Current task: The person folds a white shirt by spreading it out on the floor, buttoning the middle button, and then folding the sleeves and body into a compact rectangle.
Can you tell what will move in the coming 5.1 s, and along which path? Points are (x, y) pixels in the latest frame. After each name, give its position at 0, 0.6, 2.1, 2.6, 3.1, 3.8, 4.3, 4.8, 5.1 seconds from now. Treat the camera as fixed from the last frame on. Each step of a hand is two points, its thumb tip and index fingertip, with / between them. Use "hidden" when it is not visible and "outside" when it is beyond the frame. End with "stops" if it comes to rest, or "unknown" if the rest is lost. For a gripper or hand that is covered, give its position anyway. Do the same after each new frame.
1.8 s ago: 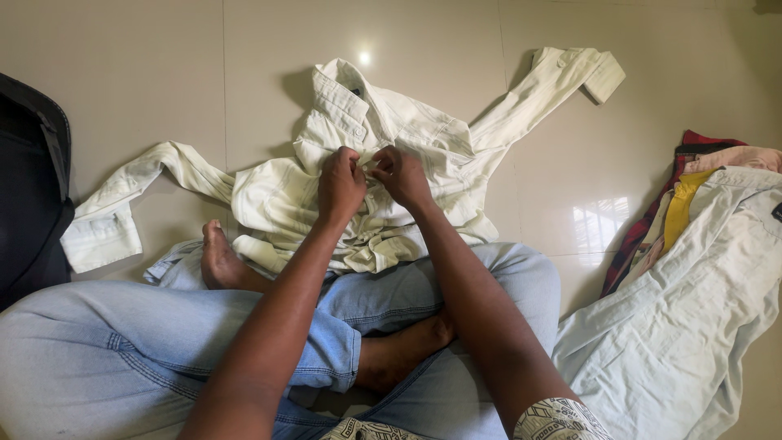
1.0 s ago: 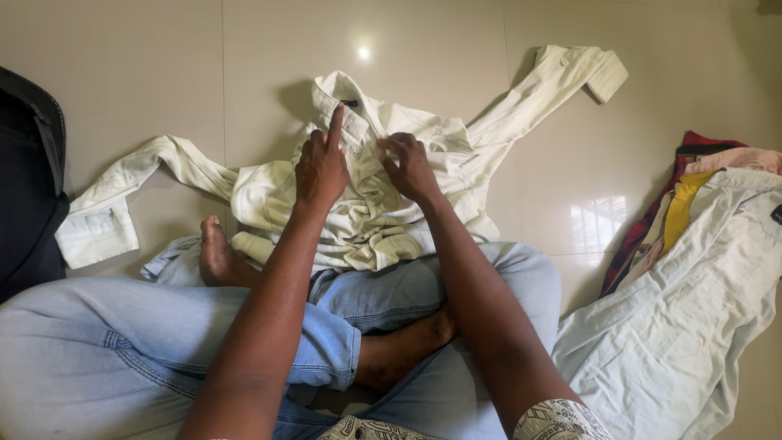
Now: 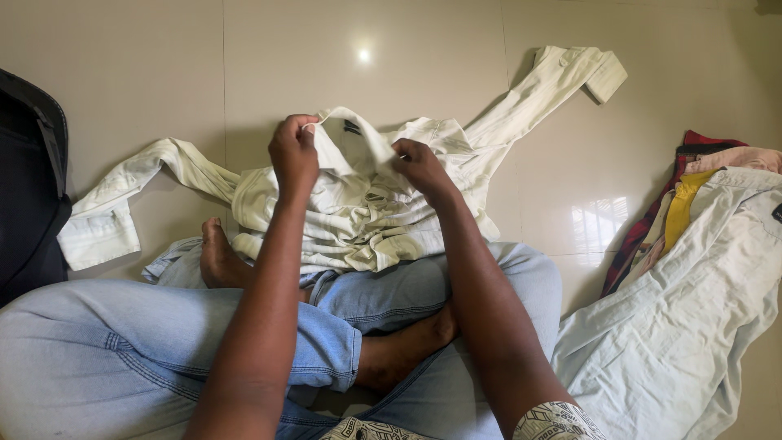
white long-sleeved shirt: (367, 208) (366, 209) (369, 184) (278, 138) (313, 102) (273, 196) (366, 103) (356, 87) (359, 82)
left hand: (311, 125)/(310, 119) (313, 141)/(312, 114) (346, 139)/(326, 106) (185, 71)/(139, 51) (228, 171)/(184, 116) (93, 99)/(46, 83) outside (345, 224)/(354, 194) (309, 202)/(326, 195)
right hand: (395, 166)/(388, 157) (431, 135)/(423, 129) (454, 214)/(458, 201) (356, 247)/(334, 214) (361, 224)/(363, 198) (310, 360)/(309, 348) (540, 94)/(526, 85) (460, 158)/(471, 156) (499, 142)/(505, 140)

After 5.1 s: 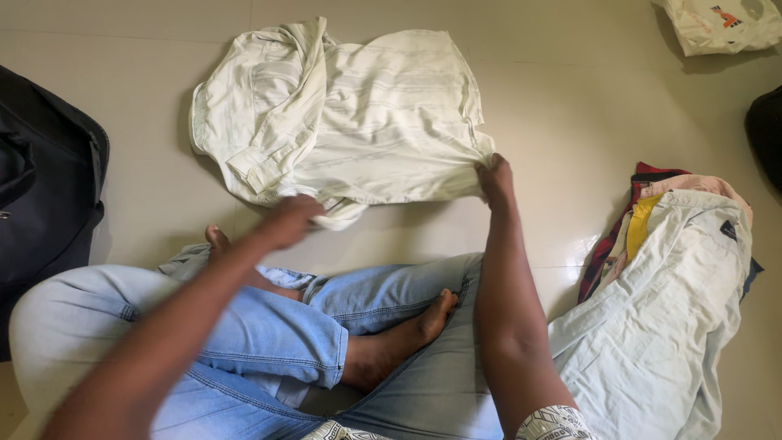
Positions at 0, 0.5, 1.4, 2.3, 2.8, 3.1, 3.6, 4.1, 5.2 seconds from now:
white long-sleeved shirt: (348, 120) (356, 141) (360, 154) (358, 152) (358, 149) (364, 154) (352, 148) (356, 142) (361, 150)
left hand: (305, 226)/(320, 219) (273, 234)/(281, 196) (245, 51)/(240, 45) (201, 150)/(196, 156) (270, 236)/(241, 218) (282, 222)/(264, 189) (278, 231)/(247, 164) (273, 225)/(247, 155) (250, 200)/(216, 182)
right hand: (476, 167)/(482, 165) (428, 199)/(440, 156) (417, 188)/(423, 171) (399, 224)/(408, 214) (474, 181)/(488, 171) (480, 169)/(486, 159) (500, 142)/(503, 141) (499, 158)/(507, 150) (400, 229)/(403, 210)

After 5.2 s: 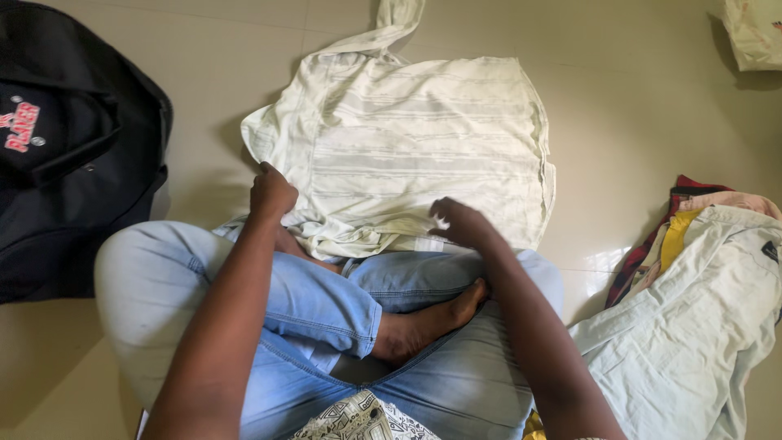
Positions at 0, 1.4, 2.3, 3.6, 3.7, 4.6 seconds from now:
white long-sleeved shirt: (403, 153) (405, 143) (404, 145) (425, 158) (419, 153) (415, 139)
left hand: (294, 188)/(265, 167) (304, 197)/(313, 179) (303, 203)/(318, 190) (307, 218)/(310, 214) (286, 208)/(293, 203) (311, 186)/(301, 166)
right hand: (434, 232)/(438, 214) (532, 213)/(520, 204) (415, 256)/(407, 251) (549, 255)/(543, 249) (544, 253)/(542, 250) (552, 173)/(558, 178)

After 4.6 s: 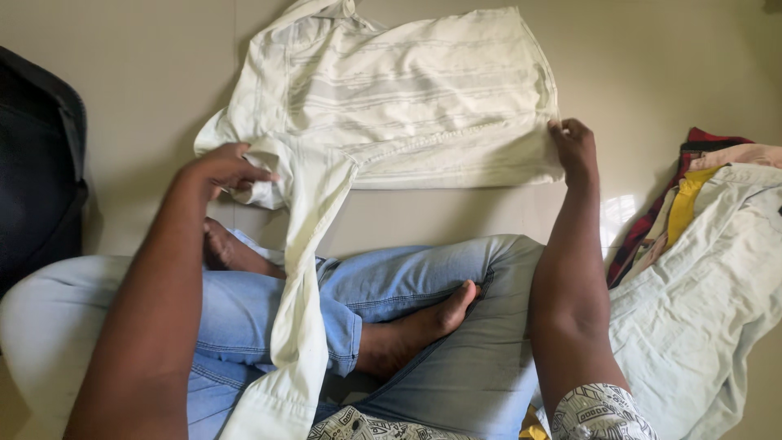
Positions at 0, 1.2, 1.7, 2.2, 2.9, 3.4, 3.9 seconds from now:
white long-sleeved shirt: (385, 108) (374, 119) (369, 119) (374, 117) (355, 117) (361, 106) (352, 107)
left hand: (270, 178)/(257, 152) (254, 164)/(255, 159) (250, 159)/(246, 157) (267, 171)/(251, 162) (282, 150)/(264, 117) (299, 132)/(268, 90) (291, 136)/(258, 94)
right hand: (545, 132)/(552, 137) (302, 287)/(285, 258) (547, 140)/(546, 137) (521, 145)/(528, 136) (460, 134)/(475, 105) (463, 96)/(491, 73) (500, 128)/(512, 103)

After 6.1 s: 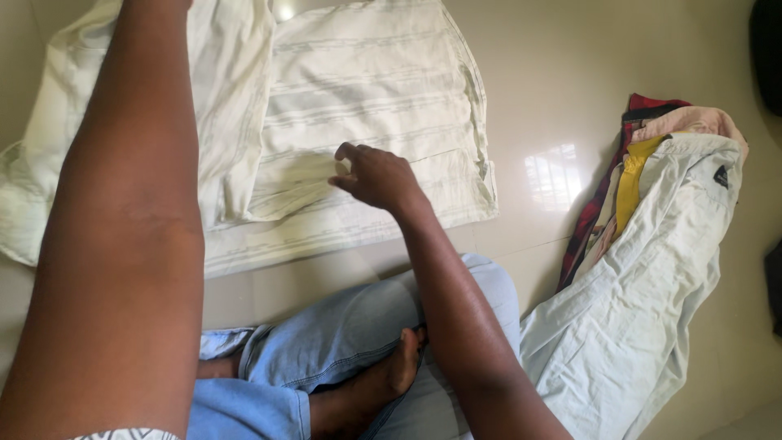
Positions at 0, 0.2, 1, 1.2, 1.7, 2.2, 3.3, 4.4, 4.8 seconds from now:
white long-sleeved shirt: hidden hidden (287, 150) (265, 166) (288, 163) (291, 140) (272, 148) (278, 158) (301, 150)
right hand: (334, 182)/(344, 162) (366, 140)/(376, 133) (396, 180)/(410, 164) (389, 163)/(396, 132) (473, 196)/(482, 151) (467, 189)/(469, 166) (413, 201)/(434, 181) (434, 161)/(448, 166) (506, 98)/(520, 97)

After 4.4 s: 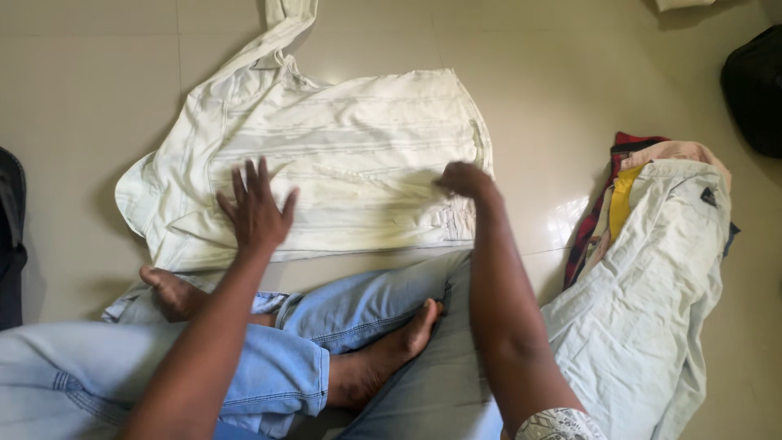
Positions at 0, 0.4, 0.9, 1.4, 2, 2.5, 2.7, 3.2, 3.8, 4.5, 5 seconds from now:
white long-sleeved shirt: (315, 165) (331, 164) (325, 148) (320, 143) (315, 149) (314, 149) (311, 157) (317, 184) (325, 186) (326, 192) (320, 181)
left hand: (294, 189)/(261, 158) (252, 78)/(225, 54) unknown
right hand: (437, 177)/(449, 182) (490, 125)/(501, 124) (484, 103)/(491, 101) (450, 95)/(468, 76) (469, 57)/(473, 50) (485, 58)/(485, 59) (483, 102)/(488, 99) (469, 172)/(472, 168) (467, 172)/(471, 165) (452, 165)/(451, 157) (425, 160)/(434, 131)

